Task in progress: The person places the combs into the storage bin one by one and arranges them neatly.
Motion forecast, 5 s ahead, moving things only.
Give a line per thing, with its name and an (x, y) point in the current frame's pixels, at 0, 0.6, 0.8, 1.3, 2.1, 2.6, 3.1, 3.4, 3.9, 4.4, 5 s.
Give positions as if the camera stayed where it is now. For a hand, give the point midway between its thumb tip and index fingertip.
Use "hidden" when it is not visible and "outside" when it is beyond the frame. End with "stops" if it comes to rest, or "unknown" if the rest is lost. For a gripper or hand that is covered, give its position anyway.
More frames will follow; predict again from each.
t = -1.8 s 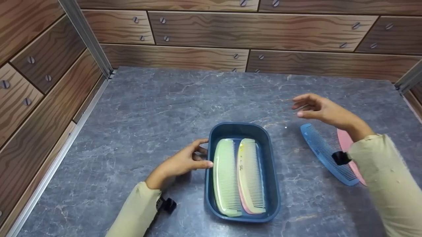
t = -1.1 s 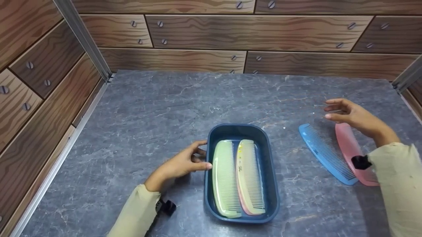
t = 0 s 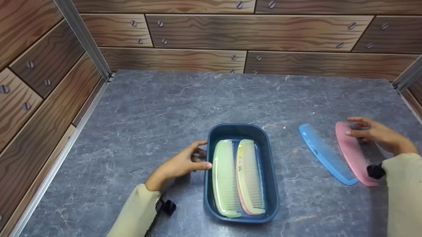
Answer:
pink plastic comb: (357, 153) (356, 152) (356, 153) (356, 153) (355, 152) (357, 146) (362, 138) (364, 133) (359, 124) (346, 120) (325, 122)
right hand: (348, 128) (348, 132) (347, 133) (347, 133) (346, 130) (353, 122) (364, 115) (372, 109) (374, 100) (362, 95) (341, 95)

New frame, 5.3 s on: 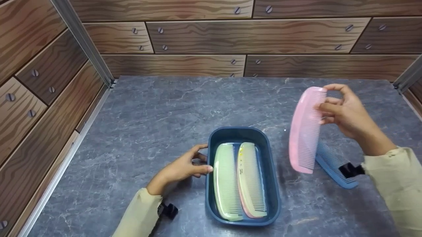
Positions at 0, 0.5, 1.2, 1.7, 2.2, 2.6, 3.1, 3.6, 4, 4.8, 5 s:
pink plastic comb: (306, 130) (279, 140) (260, 160) (256, 168) (256, 171) (256, 170) (257, 171) (257, 173) (251, 179) stops
right hand: (323, 102) (293, 111) (270, 129) (265, 137) (262, 140) (262, 141) (262, 141) (262, 142) (263, 140) (277, 130) (280, 128)

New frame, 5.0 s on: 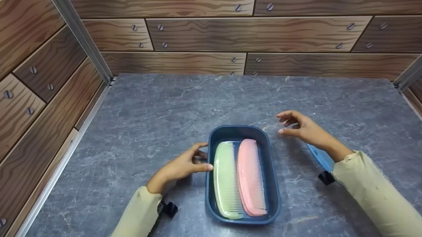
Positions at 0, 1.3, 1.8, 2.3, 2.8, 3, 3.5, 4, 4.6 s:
right hand: (281, 127) (305, 121) (311, 127) (312, 130) stops

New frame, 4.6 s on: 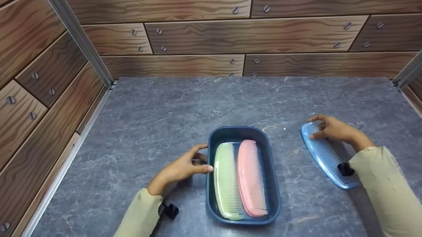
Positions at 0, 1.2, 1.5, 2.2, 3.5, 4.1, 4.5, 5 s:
blue plastic comb: (327, 155) (328, 140) (325, 135) (322, 123) (291, 128) (273, 139) (263, 144) (252, 147)
right hand: (309, 132) (326, 112) (331, 107) (338, 98) (311, 100) (287, 107) (276, 112) (267, 116)

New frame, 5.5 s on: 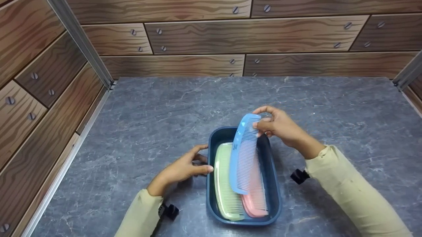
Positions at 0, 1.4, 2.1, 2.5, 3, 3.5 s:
blue plastic comb: (245, 153) (230, 174) (230, 179) stops
right hand: (257, 123) (240, 141) (240, 147) (238, 148) (238, 151) (239, 147)

